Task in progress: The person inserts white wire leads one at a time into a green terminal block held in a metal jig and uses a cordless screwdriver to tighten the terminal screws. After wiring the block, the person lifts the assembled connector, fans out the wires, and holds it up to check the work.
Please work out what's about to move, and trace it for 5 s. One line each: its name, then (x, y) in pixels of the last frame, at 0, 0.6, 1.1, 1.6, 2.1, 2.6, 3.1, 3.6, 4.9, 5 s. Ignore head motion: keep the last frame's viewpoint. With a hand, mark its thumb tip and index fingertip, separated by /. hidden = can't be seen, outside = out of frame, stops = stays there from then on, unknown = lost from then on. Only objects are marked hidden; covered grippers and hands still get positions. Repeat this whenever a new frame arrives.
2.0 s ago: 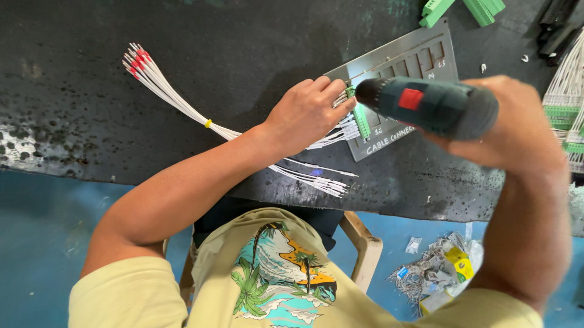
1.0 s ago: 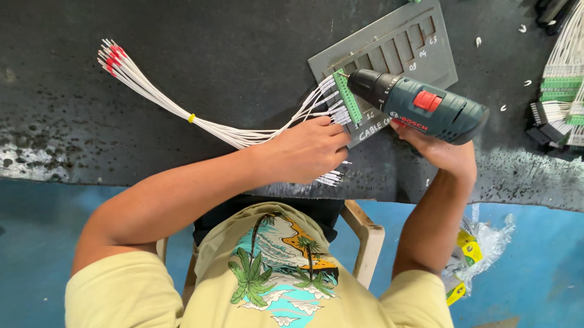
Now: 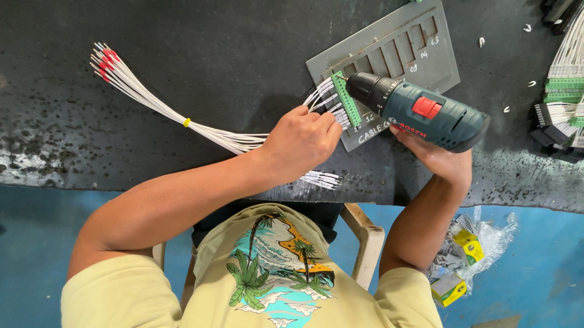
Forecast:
Bosch cordless screwdriver: (420, 110) (417, 111) (438, 162) (431, 152) (430, 148) (433, 156) (435, 160) (436, 162) (449, 163) (453, 165)
bundle of white wires with yellow tie: (187, 122) (190, 119) (192, 120) (190, 122) (186, 118) (188, 117) (187, 122) (186, 121) (201, 124) (204, 124)
left hand: (321, 139)/(322, 139) (326, 137)/(327, 136) (328, 140)/(329, 130) (330, 139)/(330, 127) (332, 139)/(332, 130) (322, 173)/(318, 168) (345, 156)/(339, 150) (335, 147)/(333, 143) (318, 117)/(319, 112) (319, 118)/(320, 113)
right hand: (395, 131)/(406, 114) (394, 133)/(403, 118) (416, 178)/(423, 167) (445, 182)/(441, 143) (437, 179)/(443, 151) (411, 168)/(420, 159) (413, 169)/(422, 151) (412, 170)/(422, 150) (425, 170)/(435, 153) (427, 171)/(438, 154)

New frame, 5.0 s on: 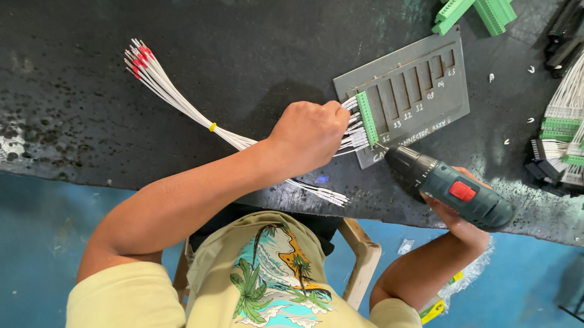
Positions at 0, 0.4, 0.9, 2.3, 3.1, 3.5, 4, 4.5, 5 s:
Bosch cordless screwdriver: (451, 189) (452, 188) (437, 185) (427, 160) (432, 139) (429, 125) (432, 150) (423, 158) (421, 154)
bundle of white wires with yellow tie: (214, 127) (213, 128) (207, 123) (204, 123) stops
left hand: (328, 132)/(330, 127) (329, 133)/(332, 128) (326, 128)/(323, 124) (327, 127)/(325, 123) (327, 127)/(328, 124) (328, 123)/(329, 120) (316, 196)/(318, 181) (332, 186)/(329, 178) (337, 153)/(333, 151)
right hand: (426, 193)/(437, 177) (428, 193)/(439, 176) (415, 191)/(426, 173) (403, 176)/(413, 161) (430, 159)/(435, 130) (435, 153)/(461, 138) (409, 167)/(416, 154) (401, 167)/(410, 153) (400, 165)/(410, 149)

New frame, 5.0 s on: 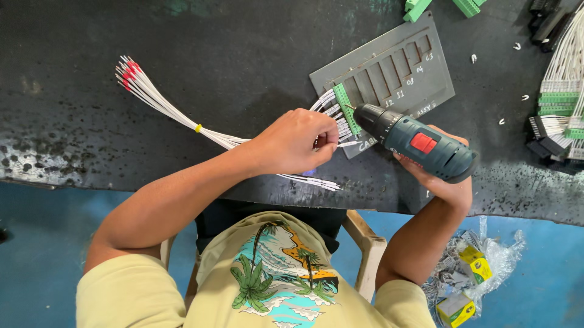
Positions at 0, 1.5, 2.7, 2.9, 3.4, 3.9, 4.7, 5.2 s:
Bosch cordless screwdriver: (416, 142) (426, 145) (428, 134) (428, 133) (422, 110) (421, 121) (424, 128) (426, 130)
left hand: (330, 148)/(326, 146) (322, 113)/(313, 109) (326, 111)/(320, 107) (325, 112)/(319, 108) (322, 109)/(318, 107) (329, 181)/(326, 170) (331, 141)/(328, 137) (319, 132)/(320, 127)
right hand: (396, 155)/(405, 139) (405, 157)/(412, 142) (405, 153)/(414, 137) (404, 153)/(411, 136) (421, 136)/(431, 111) (411, 147)/(421, 127) (405, 151)/(412, 135) (404, 151)/(413, 137)

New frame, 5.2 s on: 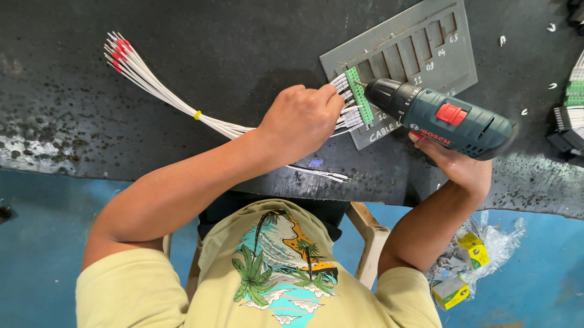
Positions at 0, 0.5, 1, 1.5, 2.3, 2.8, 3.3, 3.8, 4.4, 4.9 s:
Bosch cordless screwdriver: (440, 118) (442, 118) (444, 118) (445, 119) (451, 124) (435, 103) (440, 117) (438, 120) stops
bundle of white wires with yellow tie: (198, 115) (199, 116) (198, 115) (201, 115) (210, 115) (204, 115) (196, 111) stops
left hand: (326, 118)/(327, 113) (321, 112)/(323, 107) (316, 107)/(319, 102) (321, 104)/(323, 101) (331, 101)/(331, 100) (327, 102)/(329, 100) (328, 183)/(329, 169) (328, 176)/(332, 169) (351, 161)/(344, 152) (350, 156)/(345, 153)
right hand: (414, 140)/(424, 125) (414, 141)/(427, 128) (415, 142)/(428, 129) (417, 141)/(429, 125) (423, 146)/(432, 130) (449, 132)/(446, 96) (418, 142)/(424, 126) stops

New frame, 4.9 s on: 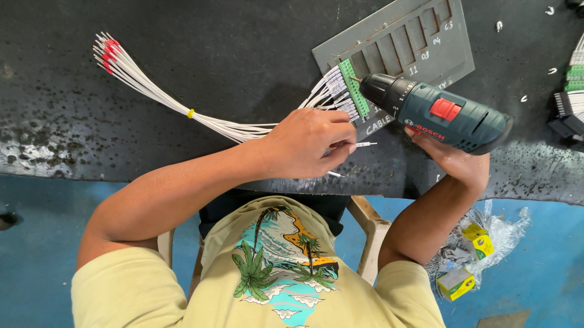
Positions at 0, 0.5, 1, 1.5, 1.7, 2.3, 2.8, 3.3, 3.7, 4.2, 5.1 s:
Bosch cordless screwdriver: (436, 113) (436, 113) (446, 114) (448, 115) (449, 114) (445, 116) (447, 127) (445, 107) (431, 103) (449, 117) (449, 120)
bundle of white wires with yellow tie: (191, 113) (191, 114) (197, 114) (197, 115) (197, 114) (204, 111) (205, 111) (201, 112) (194, 111) stops
left hand: (348, 150)/(343, 147) (344, 143)/(337, 137) (327, 113)/(323, 107) (328, 111)/(322, 104) (329, 109)/(324, 104) (330, 105)/(330, 100) (330, 107)/(332, 102) (328, 107)/(330, 102) (330, 117)/(334, 107) (338, 157)/(336, 152) (324, 113)/(322, 109)
right hand: (413, 135)/(422, 118) (412, 136)/(421, 118) (419, 136)/(433, 122) (419, 137)/(434, 123) (421, 136)/(434, 124) (418, 134)/(429, 119) (420, 147)/(432, 133) (442, 135)/(447, 106) (443, 136)/(455, 111) (422, 140)/(427, 128) (420, 144)/(429, 130)

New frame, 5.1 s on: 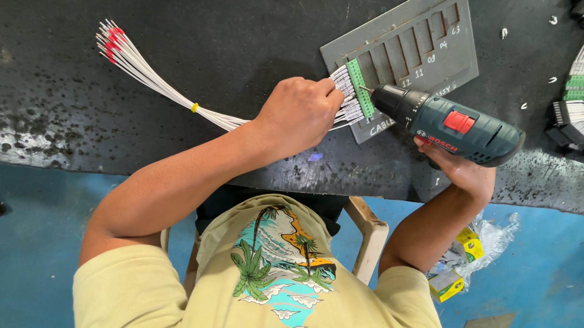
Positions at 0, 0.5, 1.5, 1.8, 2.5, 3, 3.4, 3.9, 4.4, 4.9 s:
Bosch cordless screwdriver: (449, 124) (450, 124) (450, 138) (451, 126) (431, 122) (438, 103) (445, 116) stops
bundle of white wires with yellow tie: (194, 108) (195, 107) (200, 108) (199, 109) (201, 93) (208, 87) (197, 93) (184, 98) (182, 103) (195, 105)
green terminal block: (360, 88) (360, 88) (360, 88) (360, 88) (360, 88) (360, 88) (356, 88) (357, 88) (354, 85) (401, 45)
left hand: (326, 112)/(324, 108) (328, 113)/(326, 108) (334, 111)/(332, 110) (329, 114)/(332, 110) (333, 80)/(315, 69) (339, 80)/(320, 76) (330, 84)/(314, 77) (317, 86)/(302, 88) (311, 126)/(296, 98) (304, 84)/(292, 91)
right hand: (419, 147)/(429, 134) (419, 146)/(429, 133) (424, 155)/(433, 140) (465, 155)/(456, 115) (442, 146)/(435, 110) (447, 127)/(467, 87) (347, 116)/(360, 92) (344, 110)/(360, 85) (351, 97)/(353, 85) (392, 91)/(360, 78)

